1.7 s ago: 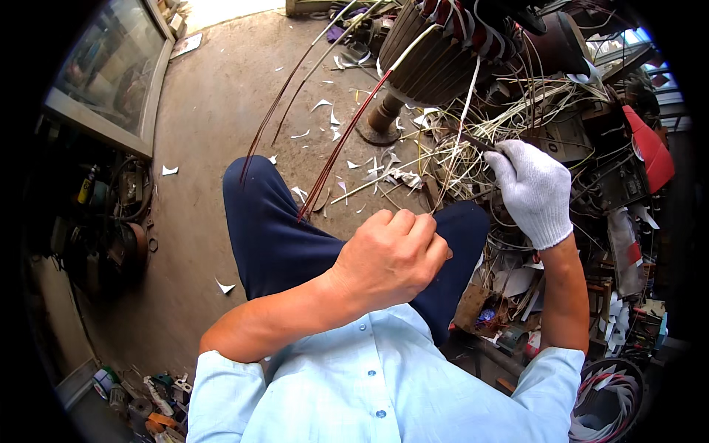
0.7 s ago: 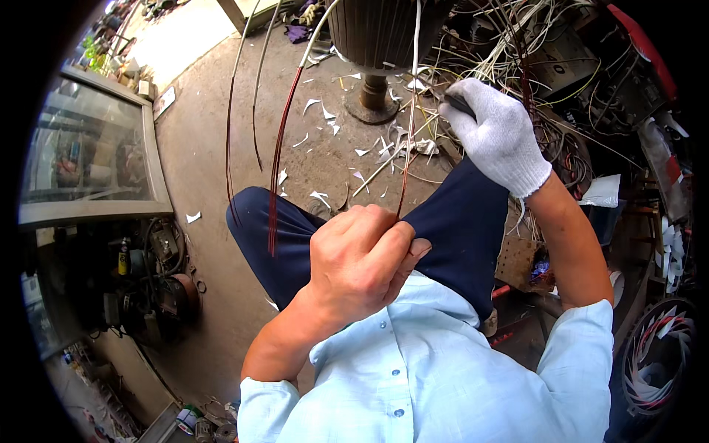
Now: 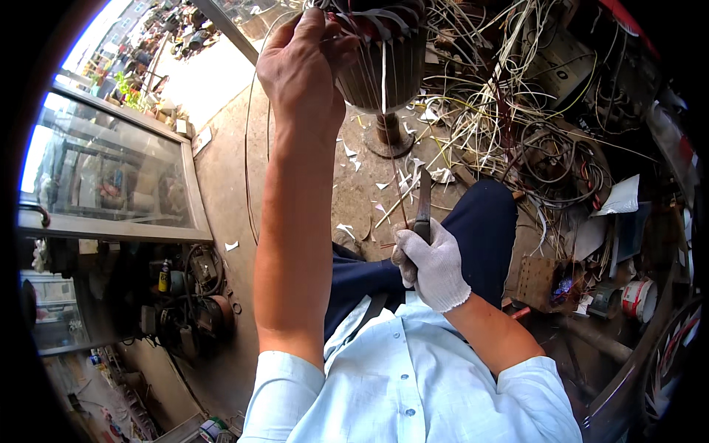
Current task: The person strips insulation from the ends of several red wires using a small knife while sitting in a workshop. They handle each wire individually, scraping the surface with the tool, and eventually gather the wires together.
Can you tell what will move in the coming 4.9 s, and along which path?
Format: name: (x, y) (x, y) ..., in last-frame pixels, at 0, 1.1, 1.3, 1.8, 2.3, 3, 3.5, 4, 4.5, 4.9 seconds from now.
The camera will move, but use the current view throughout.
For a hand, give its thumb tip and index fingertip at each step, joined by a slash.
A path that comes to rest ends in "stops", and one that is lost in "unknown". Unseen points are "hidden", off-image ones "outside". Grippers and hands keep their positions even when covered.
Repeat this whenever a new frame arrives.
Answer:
small dark knife: (423, 216) (378, 140) (385, 136) (396, 188) (412, 138) (398, 120) (398, 145) (400, 174) (402, 204) (370, 192)
thin red wire bundle with white sleeve: (384, 115) (349, 121) (365, 130) (379, 127) (358, 113) (387, 101) (379, 111) (382, 114) (359, 105) (360, 113)
left hand: (303, 19)/(309, 21) (360, 245)/(379, 243) (395, 253)/(377, 253) (393, 259)/(375, 257) (307, 238)/(349, 244) (312, 236)/(364, 250) (402, 258)/(382, 250) (399, 254)/(374, 261) (290, 239)/(342, 238) (310, 250)/(368, 253)
right hand: (398, 230)/(398, 237) (384, 165)/(383, 146) (397, 154)/(402, 141) (401, 179)/(418, 172) (411, 160)/(418, 151) (396, 151)/(395, 152) (398, 153)/(417, 148) (398, 183)/(417, 172) (396, 215)/(391, 192) (379, 182)/(379, 164)

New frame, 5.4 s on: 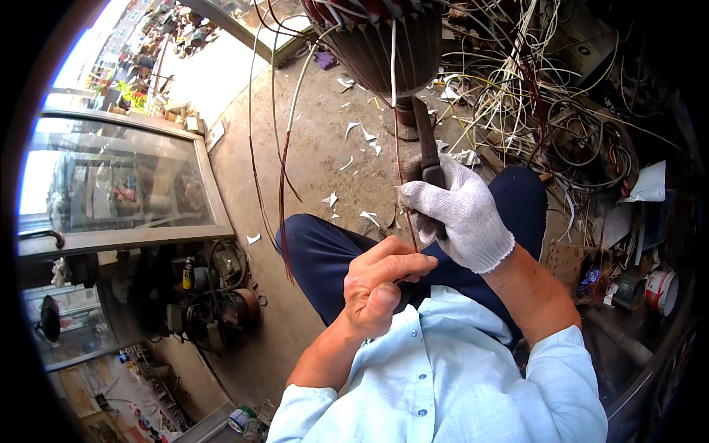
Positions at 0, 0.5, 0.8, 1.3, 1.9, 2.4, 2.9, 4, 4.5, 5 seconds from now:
small dark knife: (431, 164) (438, 170) (450, 169) (455, 166) (461, 176) (447, 202) (442, 183) (418, 185) (424, 130) (387, 212)
thin red wire bundle with white sleeve: (394, 107) (403, 112) (404, 114) (403, 114) (376, 85) (394, 102) (378, 110) (398, 114) (392, 119) (379, 113)
left hand: (384, 285)/(429, 262) (396, 173)/(402, 181) (412, 159)/(409, 171) (406, 161)/(404, 175) (303, 100)/(336, 96) (405, 233)/(416, 206) (363, 259)/(394, 256) (418, 259)/(396, 262) (406, 255)/(391, 256) (333, 242)/(369, 252)
right hand: (407, 186)/(405, 181) (414, 196)/(410, 186) (421, 196)/(420, 180) (429, 193)/(431, 180) (431, 203)/(428, 189) (417, 228)/(422, 218) (429, 209)/(428, 200) (428, 184)/(445, 181) (423, 153)/(438, 151) (398, 209)/(395, 193)

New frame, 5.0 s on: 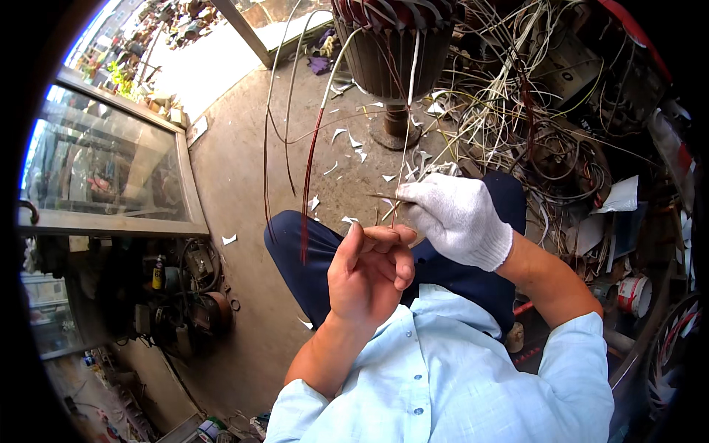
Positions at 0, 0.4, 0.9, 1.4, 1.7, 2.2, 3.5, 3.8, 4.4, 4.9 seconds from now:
small dark knife: (403, 200) (452, 138) (417, 57) (431, 156) (438, 119) (428, 168) (439, 115) (446, 111) (442, 104) (395, 163)
thin red wire bundle with white sleeve: (409, 106) (414, 105) (428, 109) (422, 114) (420, 115) (419, 117) (433, 101) (430, 101) (422, 96) (424, 84)
left hand: (347, 228)/(390, 235) (360, 235)/(409, 249) (408, 245)/(435, 246) (432, 250)/(417, 253) (431, 250)/(414, 253) (423, 250)/(408, 255) (361, 239)/(420, 248) (432, 252)/(425, 244) (441, 249)/(433, 251) (335, 230)/(391, 218)
right hand: (413, 198)/(412, 183) (431, 141)/(440, 119) (402, 77)/(416, 62) (445, 163)/(454, 156) (454, 131)/(455, 125) (452, 159)/(456, 153) (436, 142)/(437, 132) (448, 135)/(463, 132) (460, 118)/(467, 105) (396, 176)/(381, 156)

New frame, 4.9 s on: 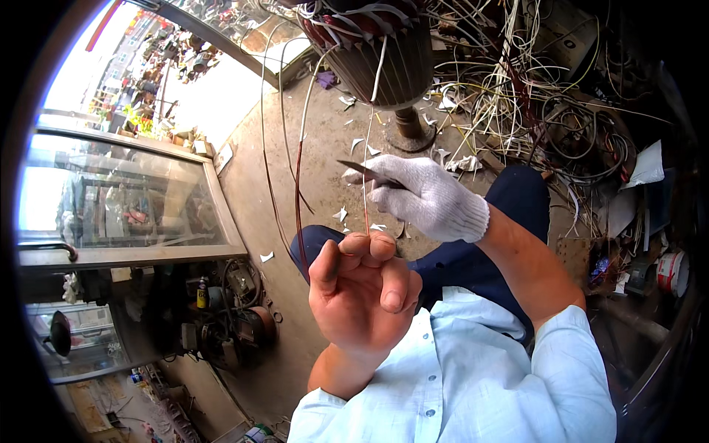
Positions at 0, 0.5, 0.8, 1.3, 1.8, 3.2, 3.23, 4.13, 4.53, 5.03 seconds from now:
small dark knife: (379, 178) (432, 97) (417, 95) (422, 103) (439, 126) (412, 98) (420, 95) (466, 117) (383, 161) (382, 154)
thin red wire bundle with white sleeve: (372, 103) (396, 112) (397, 107) (401, 110) (413, 118) (397, 106) (405, 104) (414, 129) stops
thick red wire bundle with white sleeve: (301, 142) (301, 142) (301, 142) (301, 142) (301, 142) (301, 142) (301, 142) (367, 143) (366, 156) (370, 160)
left hand: (318, 252)/(351, 242) (362, 250)/(422, 263) (346, 168)/(370, 152) (405, 179)/(410, 159) (397, 122)/(412, 118) (418, 174)/(438, 178) (420, 176)/(440, 181) (378, 172)/(393, 180) (386, 245)/(404, 250) (380, 251)/(399, 250)
right hand: (381, 191)/(366, 173) (409, 99)/(400, 115) (391, 105)/(397, 114) (400, 110)/(403, 119) (416, 140)/(413, 140) (399, 107)/(393, 115) (404, 105)/(396, 113) (459, 129)/(460, 120) (391, 169)/(403, 163) (389, 161)/(396, 154)

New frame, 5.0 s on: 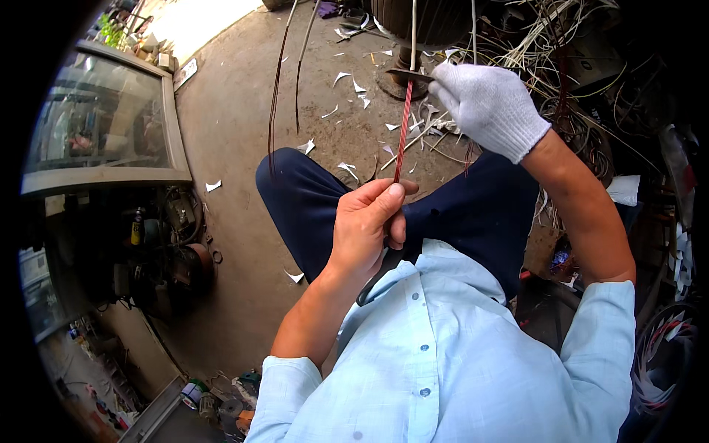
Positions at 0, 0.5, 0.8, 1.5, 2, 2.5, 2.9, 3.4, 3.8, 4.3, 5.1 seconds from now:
small dark knife: (427, 79) (391, 179) (418, 106) (409, 111) (390, 143) (392, 138) (387, 156) (417, 129) (423, 115) (420, 150) (437, 77)
thick red wire bundle with white sleeve: (411, 80) (401, 72) (409, 63) (412, 64) (399, 59) (395, 63) (395, 63) (407, 67) (410, 68) (413, 70) (424, 78)
left hand: (397, 184)/(414, 188) (387, 195)/(405, 196) (398, 200)/(419, 200) (397, 180)/(404, 186) (321, 179)/(369, 178) (330, 182)/(375, 181) (341, 194)/(373, 189) (419, 204)/(412, 194) (426, 207)/(405, 200) (425, 206)/(403, 200) (413, 208)/(404, 204)
right hand: (433, 88)/(441, 84) (414, 182)/(422, 178) (404, 128)/(404, 121) (405, 128)/(407, 125) (404, 146)/(405, 131) (401, 150)/(404, 136) (404, 163)/(411, 158) (425, 140)/(434, 132) (436, 115)/(449, 110) (443, 158)/(454, 152) (457, 84)/(471, 83)

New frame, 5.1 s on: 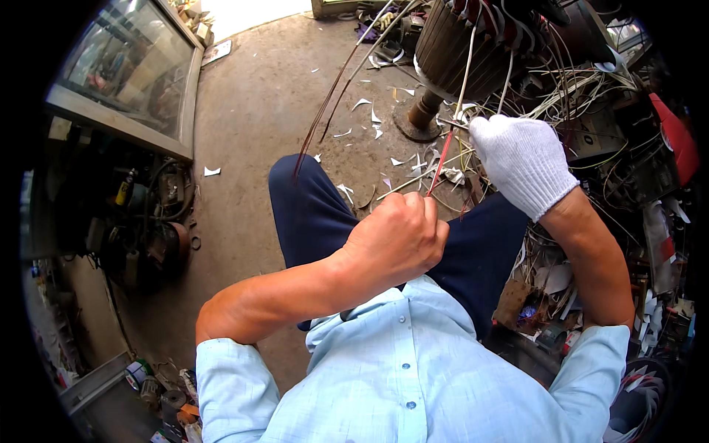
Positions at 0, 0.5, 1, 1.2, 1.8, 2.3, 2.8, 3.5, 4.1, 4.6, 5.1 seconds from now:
small dark knife: (465, 128) (468, 119) (446, 170) (431, 185) (461, 200) (463, 124) (499, 139) (457, 182) (447, 180) (499, 104) (449, 105)
thick red wire bundle with white sleeve: (453, 126) (452, 121) (445, 116) (443, 126) (476, 172) (486, 126) (468, 140) (468, 102) (463, 98) (555, 81) (472, 87)
left hand: (417, 236)/(410, 231) (426, 226)/(418, 224) (423, 237)/(414, 227) (429, 237)/(418, 229) (428, 194)/(461, 204) (396, 193)/(436, 205) (423, 211)/(440, 203) (445, 233)/(437, 216) (436, 219)/(429, 214) (439, 117)/(519, 153) (353, 153)/(442, 159)
right hand: (481, 138)/(492, 140) (473, 129)/(477, 120) (459, 183)/(466, 179) (443, 194)/(451, 188) (449, 204)/(444, 172) (461, 138)/(459, 136) (489, 141)/(496, 134) (476, 168)/(494, 174) (459, 183)/(477, 180) (505, 113)/(521, 102) (449, 118)/(454, 106)

